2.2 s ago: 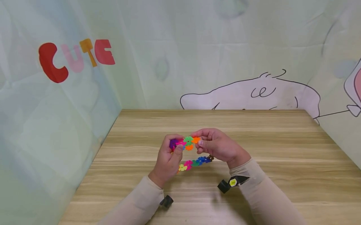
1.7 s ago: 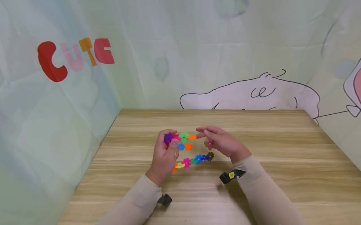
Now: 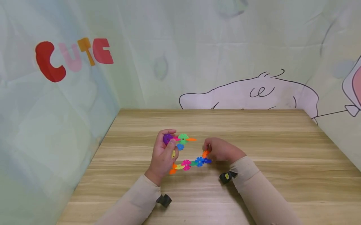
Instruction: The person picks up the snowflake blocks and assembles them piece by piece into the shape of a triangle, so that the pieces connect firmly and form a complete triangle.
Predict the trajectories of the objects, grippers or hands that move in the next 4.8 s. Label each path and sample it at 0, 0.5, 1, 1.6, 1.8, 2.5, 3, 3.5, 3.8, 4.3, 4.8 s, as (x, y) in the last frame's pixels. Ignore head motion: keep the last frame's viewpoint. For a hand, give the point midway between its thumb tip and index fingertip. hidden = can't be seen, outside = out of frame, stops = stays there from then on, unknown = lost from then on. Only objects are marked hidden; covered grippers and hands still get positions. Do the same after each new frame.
multicolored snowflake block assembly: (183, 139) (182, 137) (182, 137) (183, 138) (184, 138) (180, 136) (181, 137) (181, 137) (180, 136) (179, 136) (178, 134)
orange snowflake block: (205, 154) (204, 132) (200, 135) (199, 136) (199, 137) (196, 136) (197, 139) (197, 138) (196, 138) (195, 136) (193, 134)
light blue snowflake block: (180, 147) (180, 147) (180, 147) (180, 147) (180, 147) (180, 147) (180, 147) (198, 149) (202, 151) (203, 154) (205, 131)
right hand: (200, 153) (197, 131) (193, 135) (193, 135) (193, 136) (189, 134) (180, 141) (191, 145) (195, 152) (200, 152) (197, 132)

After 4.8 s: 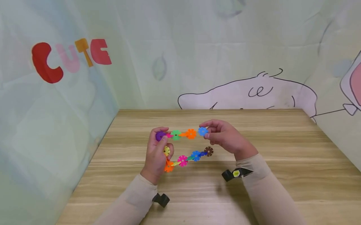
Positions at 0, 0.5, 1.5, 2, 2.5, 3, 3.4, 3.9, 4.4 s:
multicolored snowflake block assembly: (176, 134) (176, 135) (177, 137) (174, 138) (169, 133) (167, 133) (169, 134) (169, 135) (171, 137)
orange snowflake block: (191, 134) (191, 134) (192, 134) (190, 134) (183, 128) (183, 130) (184, 131) (185, 132) (187, 134)
light blue snowflake block: (203, 131) (200, 133) (201, 132) (200, 132) (191, 126) (191, 129) (193, 130) (194, 131) (196, 133)
left hand: (161, 132) (161, 133) (162, 137) (160, 139) (154, 134) (152, 133) (154, 133) (154, 134) (157, 136)

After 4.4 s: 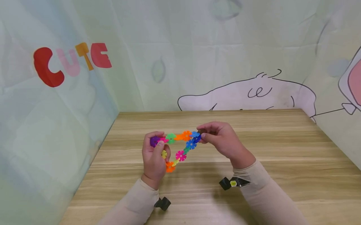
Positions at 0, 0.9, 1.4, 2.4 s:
multicolored snowflake block assembly: (171, 139) (194, 137) (198, 150) (194, 148)
orange snowflake block: (187, 136) (206, 130) (207, 138) (197, 138)
light blue snowflake block: (195, 134) (212, 126) (212, 133) (200, 134)
left hand: (157, 137) (183, 146) (188, 155) (187, 153)
right hand: (192, 132) (209, 120) (207, 124) (204, 158)

